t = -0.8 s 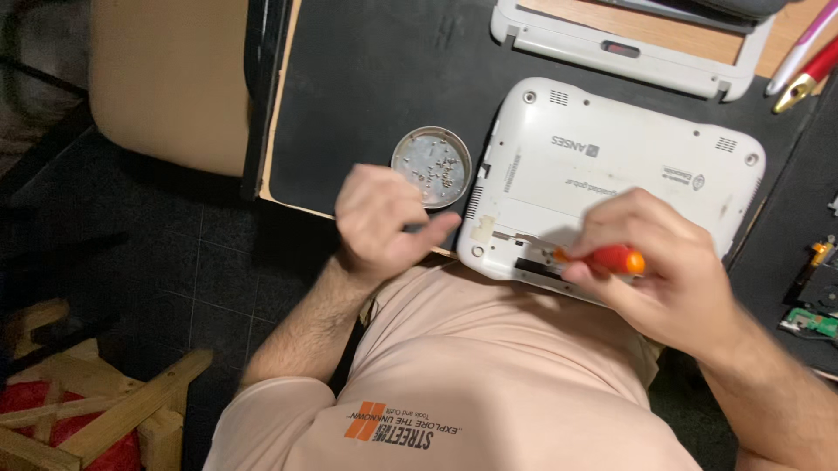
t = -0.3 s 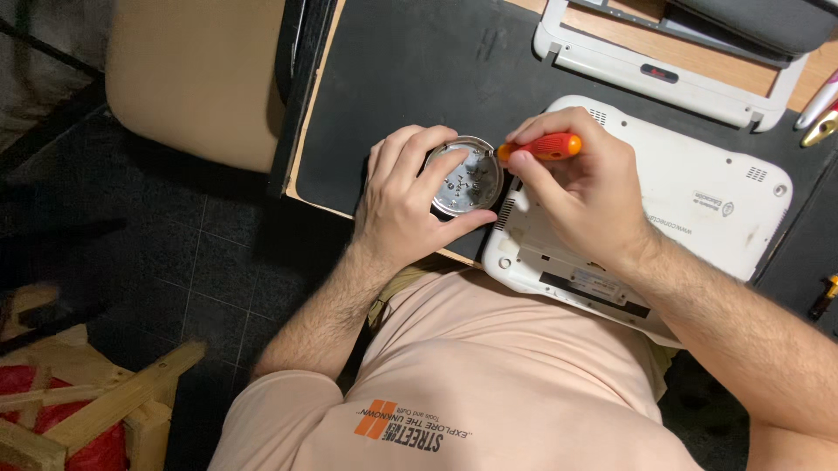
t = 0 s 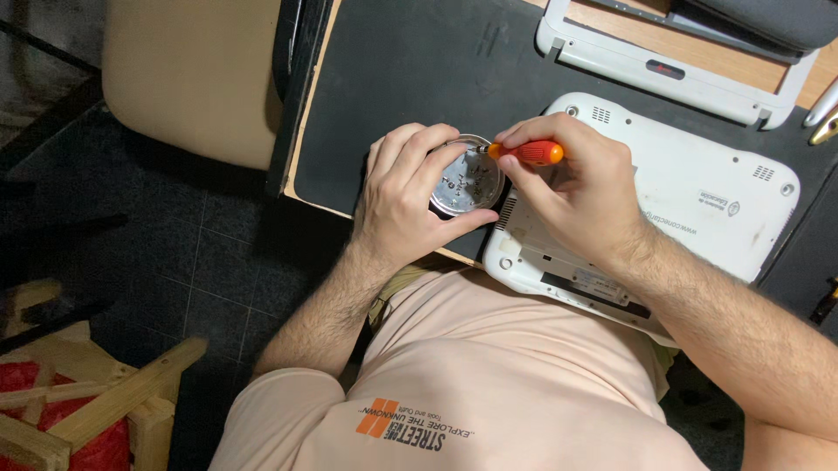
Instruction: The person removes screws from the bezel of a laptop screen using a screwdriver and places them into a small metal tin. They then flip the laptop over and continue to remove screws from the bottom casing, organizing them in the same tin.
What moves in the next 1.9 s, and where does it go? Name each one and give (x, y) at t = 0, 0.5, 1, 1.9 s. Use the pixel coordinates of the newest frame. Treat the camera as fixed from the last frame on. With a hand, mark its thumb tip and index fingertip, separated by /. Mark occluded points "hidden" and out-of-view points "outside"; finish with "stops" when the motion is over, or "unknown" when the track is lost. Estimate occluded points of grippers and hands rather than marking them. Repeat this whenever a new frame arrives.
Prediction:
red and orange screwdriver: (520, 153) (539, 138) (536, 140) (511, 173)
left hand: (503, 210)/(464, 148) (481, 176)/(467, 151) (464, 169)/(464, 169) (421, 157)/(429, 161)
right hand: (505, 157)/(511, 144) (527, 135)/(542, 128) (526, 139)/(544, 125) (500, 178)/(512, 155)

